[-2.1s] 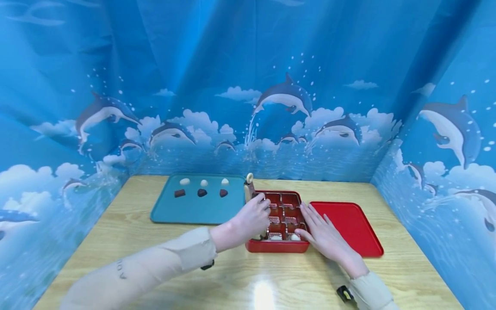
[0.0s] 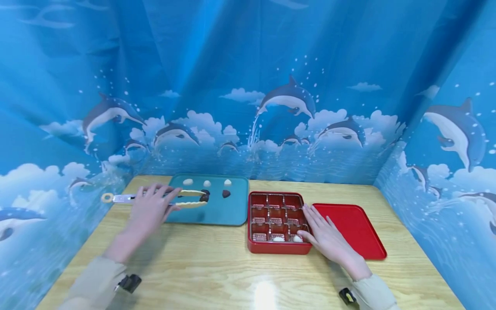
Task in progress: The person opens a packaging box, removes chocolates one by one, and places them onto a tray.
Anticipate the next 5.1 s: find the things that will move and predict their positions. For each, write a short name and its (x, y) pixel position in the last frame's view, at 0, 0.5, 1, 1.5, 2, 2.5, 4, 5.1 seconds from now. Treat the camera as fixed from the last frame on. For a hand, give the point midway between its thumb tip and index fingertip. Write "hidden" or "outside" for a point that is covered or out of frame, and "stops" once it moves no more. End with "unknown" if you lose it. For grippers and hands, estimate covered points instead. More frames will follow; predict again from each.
cream-tipped tongs: (157, 198) (137, 196) (137, 196) (136, 198) (130, 202) (138, 213) (163, 191) (239, 204)
oval dark chocolate: (204, 198) (176, 203) (173, 204) (174, 202) (179, 204) (184, 205) (179, 208) (179, 208)
left hand: (180, 198) (161, 198) (157, 200) (157, 201) (155, 198) (158, 206) (186, 189) (257, 214)

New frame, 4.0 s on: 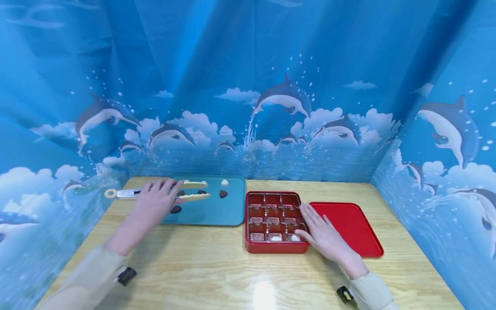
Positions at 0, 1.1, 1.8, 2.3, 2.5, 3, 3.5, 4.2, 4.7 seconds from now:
cream-tipped tongs: (159, 193) (236, 204) (265, 206) (267, 210) (263, 210) (249, 208) (220, 199) (168, 194) (168, 195)
oval white chocolate: (276, 239) (276, 239) (276, 239) (278, 237) (279, 235) (278, 230) (259, 211) (208, 201) (198, 209)
left hand: (182, 190) (254, 214) (269, 217) (275, 221) (271, 221) (264, 219) (240, 206) (189, 198) (183, 203)

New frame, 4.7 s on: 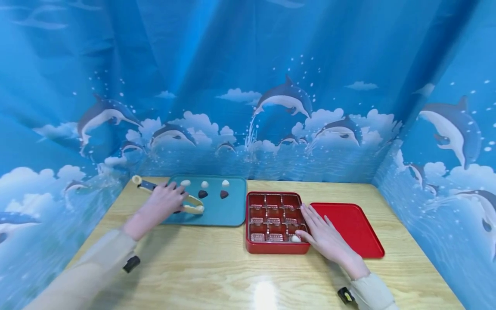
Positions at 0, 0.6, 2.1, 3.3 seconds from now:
cream-tipped tongs: (169, 195) (166, 192) (263, 207) (290, 209)
left hand: (183, 203) (187, 196) (279, 216) (300, 218)

